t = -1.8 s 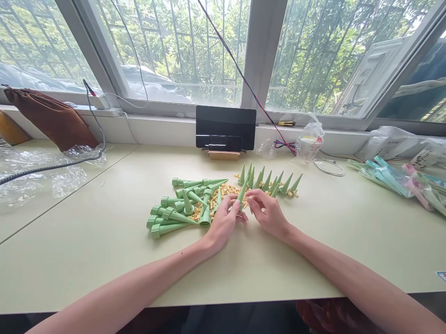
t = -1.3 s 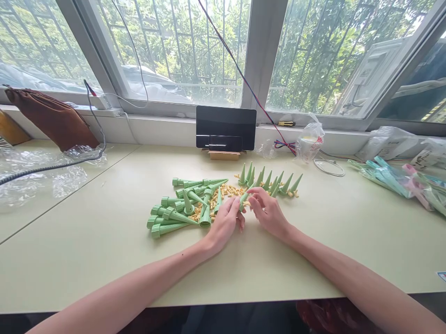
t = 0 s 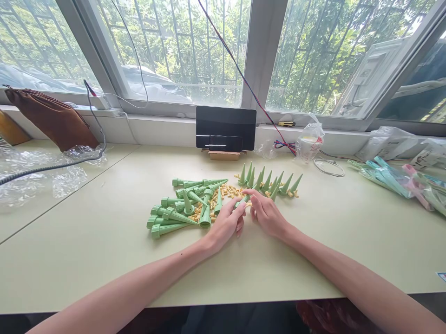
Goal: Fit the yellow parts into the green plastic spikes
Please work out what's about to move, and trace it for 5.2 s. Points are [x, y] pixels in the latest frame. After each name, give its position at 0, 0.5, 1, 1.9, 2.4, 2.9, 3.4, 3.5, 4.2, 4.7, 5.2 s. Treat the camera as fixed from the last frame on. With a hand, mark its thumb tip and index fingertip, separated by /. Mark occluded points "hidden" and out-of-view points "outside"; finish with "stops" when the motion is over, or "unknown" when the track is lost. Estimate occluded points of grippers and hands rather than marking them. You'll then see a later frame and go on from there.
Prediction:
green plastic spike: [242, 202] [243, 202] [244, 203] [244, 208] [245, 210] [248, 213] [251, 213] [251, 214] [256, 218] [255, 217] [253, 215]
small yellow valve: [249, 204] [249, 205] [251, 206] hidden hidden [250, 205] [251, 206] [251, 207] [254, 209] stops
left hand: [249, 202]/[250, 203] [249, 201]/[252, 206] [249, 204]/[252, 201] [251, 206]/[256, 205] [250, 206]/[254, 211] [250, 206]/[253, 214] [251, 207]/[257, 207] [252, 208]/[257, 209] [255, 209]/[251, 223] [255, 207]/[256, 217] [254, 206]/[254, 214]
right hand: [252, 195]/[241, 195] [254, 195]/[241, 195] [253, 196]/[240, 196] [249, 199]/[239, 203] [247, 200]/[238, 202] [252, 196]/[240, 205] [252, 195]/[243, 209] [252, 195]/[245, 211] [252, 201]/[238, 214] [242, 222]/[232, 200] [240, 222]/[239, 186]

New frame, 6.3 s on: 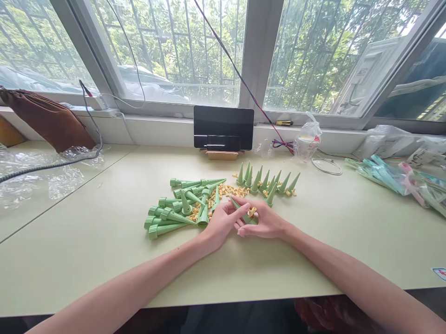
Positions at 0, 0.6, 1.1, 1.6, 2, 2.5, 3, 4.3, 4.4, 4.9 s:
small yellow valve: [252, 212] [248, 208] [243, 204] [246, 203] hidden hidden hidden hidden hidden hidden
left hand: [251, 205]/[248, 213] [246, 203]/[244, 214] [244, 205]/[243, 214] [247, 212]/[246, 208] [248, 215]/[251, 211] stops
right hand: [237, 233]/[230, 198] [238, 225]/[232, 196] [236, 232]/[231, 198] [240, 217]/[234, 202] [249, 218]/[241, 211] [246, 218]/[242, 213] [246, 218]/[247, 216] [246, 218]/[249, 218] [247, 218]/[249, 218] [250, 218]/[247, 219]

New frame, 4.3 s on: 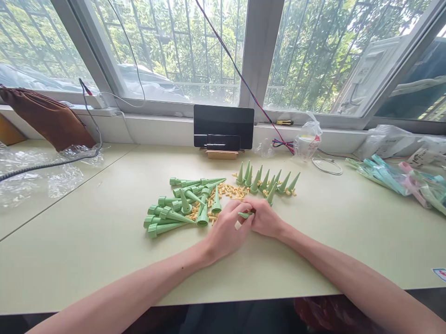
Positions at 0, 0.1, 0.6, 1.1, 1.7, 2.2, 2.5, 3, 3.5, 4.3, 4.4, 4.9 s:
green plastic spike: [246, 215] [246, 215] [246, 215] [246, 215] [237, 199] [237, 201] [242, 199] [244, 202] [247, 198] [247, 206] [249, 209] [245, 212]
small yellow valve: hidden hidden hidden hidden [242, 194] [242, 200] [247, 201] hidden hidden hidden hidden hidden
left hand: [248, 216]/[254, 215] [248, 216]/[254, 215] [249, 217]/[255, 215] [249, 215]/[255, 214] [239, 197]/[238, 198] [238, 196]/[238, 204] [246, 204]/[247, 201] [247, 209]/[252, 199] [241, 199]/[242, 195] [243, 200]/[242, 209] [243, 201]/[242, 206] [245, 207]/[246, 204]
right hand: [246, 218]/[249, 218] [247, 218]/[248, 218] [250, 217]/[247, 218] [245, 215]/[242, 209] [238, 210]/[241, 210] [244, 200]/[253, 213] [249, 196]/[258, 212] [250, 195]/[259, 213] [255, 193]/[262, 210] [250, 196]/[259, 211] stops

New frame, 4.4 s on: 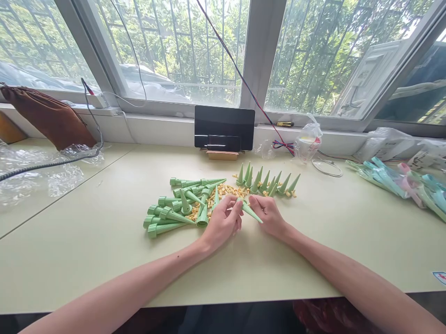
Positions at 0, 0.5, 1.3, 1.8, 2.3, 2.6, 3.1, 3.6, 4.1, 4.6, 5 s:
left hand: [244, 202]/[242, 207] [245, 208]/[246, 205] [249, 209]/[241, 218] [250, 209]/[244, 216] [249, 209]/[247, 211] [250, 210]/[249, 216] [249, 207]/[255, 217] [247, 206]/[246, 226] [247, 209]/[246, 226] [249, 215]/[247, 219] [249, 215]/[249, 212]

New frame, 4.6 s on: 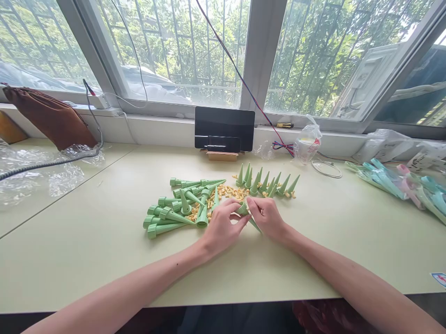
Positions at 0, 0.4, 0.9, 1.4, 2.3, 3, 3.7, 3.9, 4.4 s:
green plastic spike: [248, 215] [248, 214] [246, 212] [246, 211] [250, 213] [252, 207] [247, 211] [243, 207] [245, 208]
left hand: [249, 216]/[247, 219] [248, 215]/[249, 213] [248, 215]/[247, 215] [245, 216]/[249, 218] [242, 217]/[251, 221] [251, 217]/[252, 206] [248, 205]/[249, 201] [248, 210]/[246, 197] [245, 218]/[247, 194]

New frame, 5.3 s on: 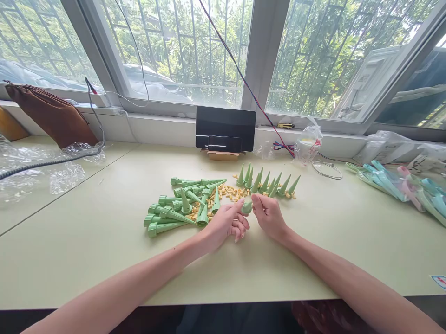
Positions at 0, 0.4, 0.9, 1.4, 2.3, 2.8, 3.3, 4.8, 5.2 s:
green plastic spike: [247, 207] [249, 210] [249, 216] [247, 211] [249, 210] [249, 209] [244, 203] [251, 214] [249, 209]
left hand: [245, 198]/[246, 216] [248, 201]/[246, 220] [252, 212]/[242, 219] [249, 214]/[246, 216] [242, 213]/[250, 210] [247, 201]/[244, 218] [251, 212]/[241, 217] [252, 210]/[247, 216] [246, 212]/[249, 213]

